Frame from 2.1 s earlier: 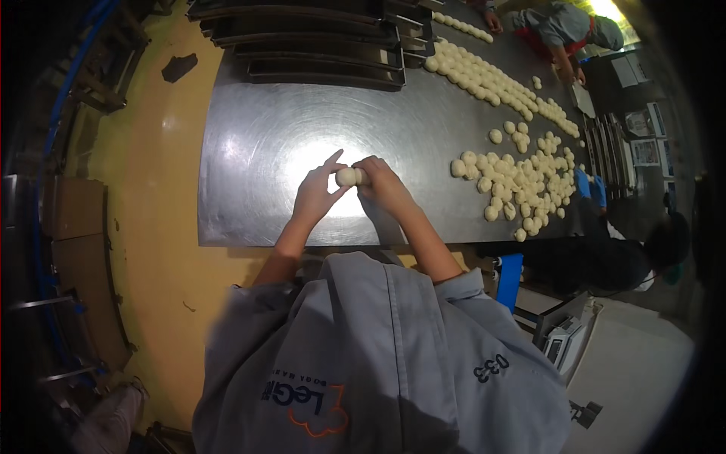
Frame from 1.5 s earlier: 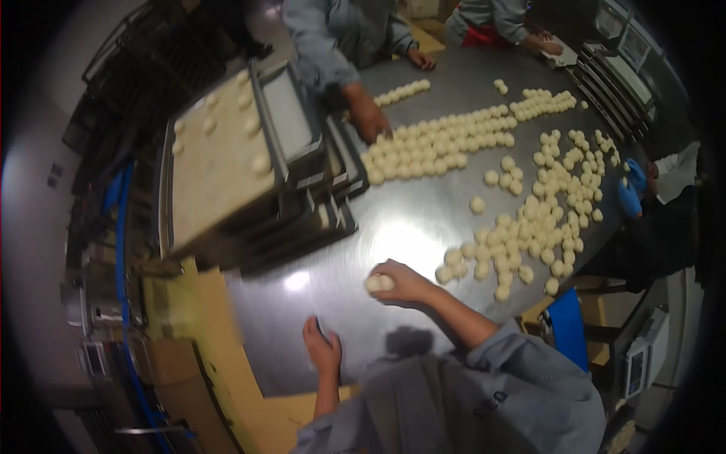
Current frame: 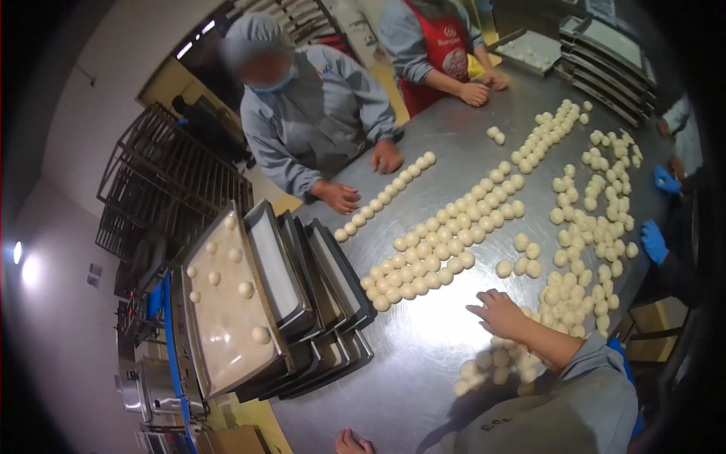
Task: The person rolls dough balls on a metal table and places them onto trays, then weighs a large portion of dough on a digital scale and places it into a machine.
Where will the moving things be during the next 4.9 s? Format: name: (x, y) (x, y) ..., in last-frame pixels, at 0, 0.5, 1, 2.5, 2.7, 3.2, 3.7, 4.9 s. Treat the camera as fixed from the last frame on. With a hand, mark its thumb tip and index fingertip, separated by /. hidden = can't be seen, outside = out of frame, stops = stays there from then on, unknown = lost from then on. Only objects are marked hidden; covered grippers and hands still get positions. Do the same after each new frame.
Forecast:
round dough ball: (462, 388) (462, 388) (465, 376) hidden (372, 440) (396, 440) (382, 452) (376, 442)
round dough ball: hidden (474, 353) hidden hidden (430, 405) (435, 415) (440, 426) (422, 422)
left hand: (364, 440)/(347, 431) (369, 428)/(357, 419) (412, 430)/(403, 417) (411, 444)/(407, 439) (386, 433)/(379, 428) (407, 434)/(401, 433) (391, 434)/(388, 431) (400, 437)/(370, 426)
right hand: (481, 322)/(471, 305) (478, 359)/(482, 341) (466, 356)/(469, 345) (427, 439)/(427, 435) (430, 410)/(431, 404) (424, 422)/(419, 406) (440, 414)/(433, 397) (434, 420)/(428, 405)

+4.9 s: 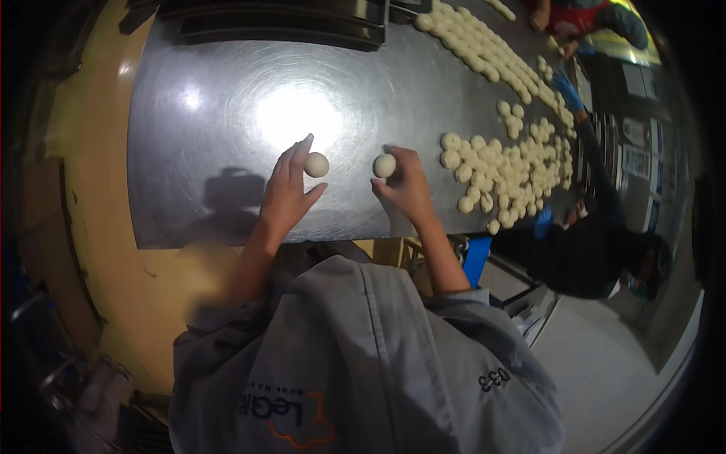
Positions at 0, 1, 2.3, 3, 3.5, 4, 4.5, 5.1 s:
round dough ball: (316, 165) (416, 96) (521, 23) stops
round dough ball: (385, 166) (422, 102) (523, 27) stops
round dough ball: hidden hidden hidden (337, 172) (277, 175) (263, 180) (249, 186) hidden
round dough ball: hidden hidden hidden (363, 190) (370, 187) (375, 185) (380, 184) hidden
left hand: (323, 178)/(312, 135) (271, 161)/(259, 132) (271, 164)/(253, 141) (330, 135)/(339, 128) (288, 172)/(286, 168) (307, 194)/(308, 188) (260, 177)/(259, 170) (303, 176)/(300, 166)
right hand: (379, 174)/(390, 150) (409, 112)/(413, 93) (434, 166)/(438, 144) (353, 199)/(364, 173) (415, 163)/(416, 162) (337, 200)/(337, 182) (365, 178)/(367, 153) (329, 170)/(332, 143)

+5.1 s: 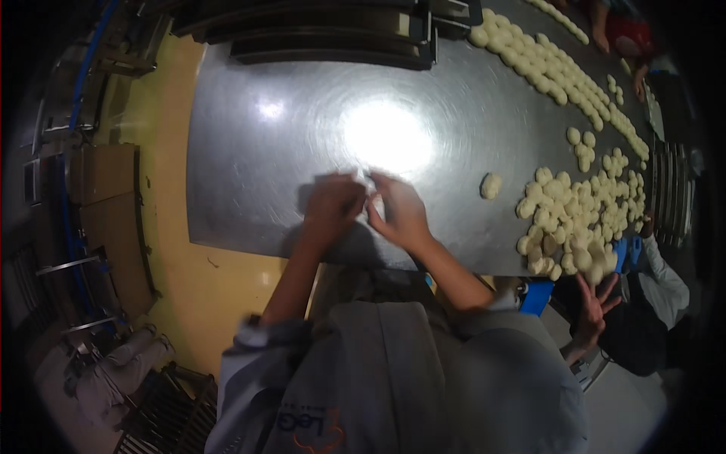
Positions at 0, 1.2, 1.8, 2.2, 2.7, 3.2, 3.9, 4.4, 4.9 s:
round dough ball: hidden (339, 184) (332, 186) (339, 177) (597, 84) (588, 42) (593, 42) stops
round dough ball: hidden (414, 189) (358, 178) (494, 121) (588, 92) hidden hidden (595, 47) (595, 47)
oval dough piece: (491, 185) (491, 185) (491, 185) (491, 185) (491, 185) (491, 185) (490, 167) (489, 154) (329, 189)
left hand: (352, 199)/(349, 189) (362, 187)/(345, 153) (349, 198)/(327, 152) (310, 184)/(293, 154) (301, 197)/(283, 168) (288, 202)/(269, 180) (293, 188)/(280, 161) (316, 174)/(310, 151) (339, 189)/(337, 175)
right hand: (380, 195)/(383, 168) (395, 194)/(418, 165) (361, 189)/(352, 160) (339, 191)/(340, 162) (574, 89)/(583, 80) (578, 48)/(580, 36) (477, 188)/(481, 167) (496, 142)/(498, 148) (448, 206)/(452, 200)

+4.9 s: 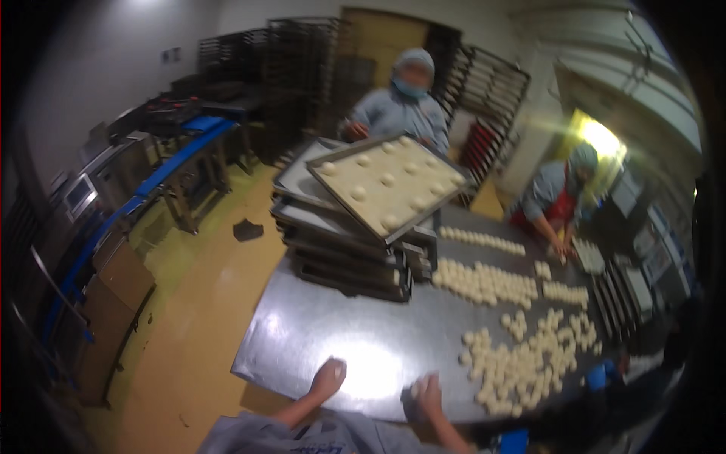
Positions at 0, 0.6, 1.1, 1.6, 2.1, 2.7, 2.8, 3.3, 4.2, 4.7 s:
oval dough piece: (339, 372) (336, 355) (361, 369) (350, 362) (339, 354) (352, 367) (353, 367) (356, 366) (433, 235) (433, 235)
round dough ball: (417, 389) (403, 382) (391, 377) (411, 398) (424, 376) (392, 370) (367, 369) (363, 365) (439, 237) (439, 237)
left hand: (345, 374)/(345, 366) (343, 364)/(343, 358) (364, 374)/(363, 372) (354, 376)/(354, 375) (350, 357)/(349, 352) (356, 378)/(348, 345) (357, 379)/(350, 345) (332, 369)/(324, 349) (320, 378)/(315, 361) (324, 367)/(322, 349)
right hand: (419, 380)/(422, 378) (414, 370)/(417, 369) (393, 379)/(395, 378) (407, 392)/(411, 390) (420, 371)/(422, 368) (389, 379)/(392, 364) (371, 378)/(371, 360) (356, 376)/(360, 362) (442, 263)/(450, 245) (435, 366)/(440, 366)

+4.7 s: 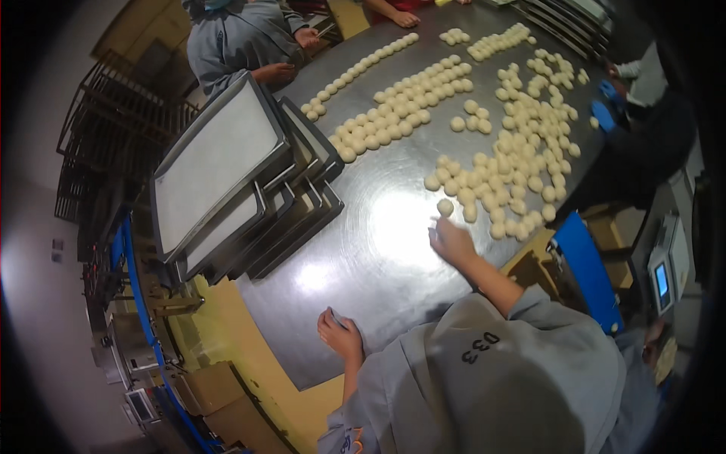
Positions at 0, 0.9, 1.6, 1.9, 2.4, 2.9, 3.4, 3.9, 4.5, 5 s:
round dough ball: hidden hidden (364, 292) (342, 290) (380, 307) (361, 304) (361, 304) (360, 131) (331, 102) (331, 102)
round dough ball: hidden hidden (399, 274) (417, 253) (415, 299) (432, 272) (372, 293) (369, 131) (338, 96) (338, 96)
left hand: (344, 322)/(329, 312) (362, 321)/(357, 313) (368, 295)/(365, 293) (353, 289)/(351, 288) (379, 299)/(378, 296) (369, 323)/(328, 303) (366, 329)/(331, 311) (361, 335)/(337, 320) (359, 340)/(340, 327) (354, 329)/(335, 315)
right hand: (431, 235)/(436, 229) (402, 297)/(401, 287) (400, 288)/(403, 279) (411, 266)/(417, 257) (412, 294)/(415, 289) (428, 282)/(428, 265) (378, 312)/(360, 287) (362, 146)/(356, 127) (344, 124)/(328, 106) (458, 236)/(462, 226)

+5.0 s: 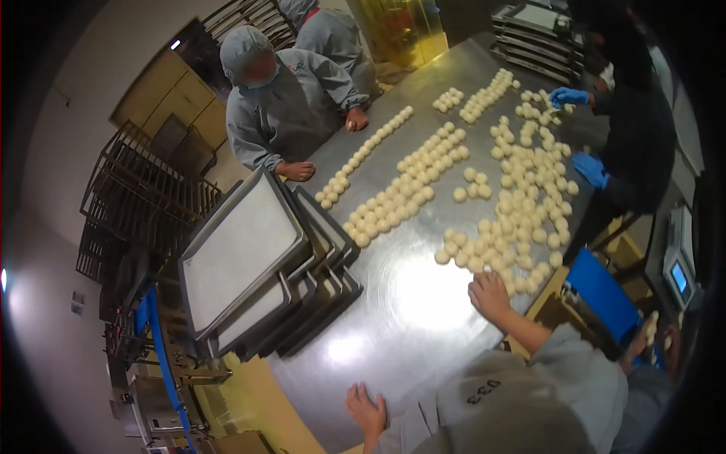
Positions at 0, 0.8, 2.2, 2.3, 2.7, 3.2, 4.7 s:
round dough ball: hidden hidden (376, 370) (383, 372) (411, 379) (394, 375) (391, 377)
round dough ball: hidden hidden (429, 337) (434, 365) (439, 365) (451, 337) hidden
left hand: (381, 398)/(362, 387) (399, 371)/(397, 362) (390, 367)/(385, 365) (410, 372)/(405, 369) (411, 371)/(406, 368) (407, 383)/(374, 368) (393, 390)/(376, 380)
right hand: (470, 299)/(472, 290) (417, 396)/(402, 377) (430, 347)/(427, 340) (433, 365)/(428, 358) (439, 365)/(435, 361) (450, 346)/(442, 330) (436, 328)/(432, 311)

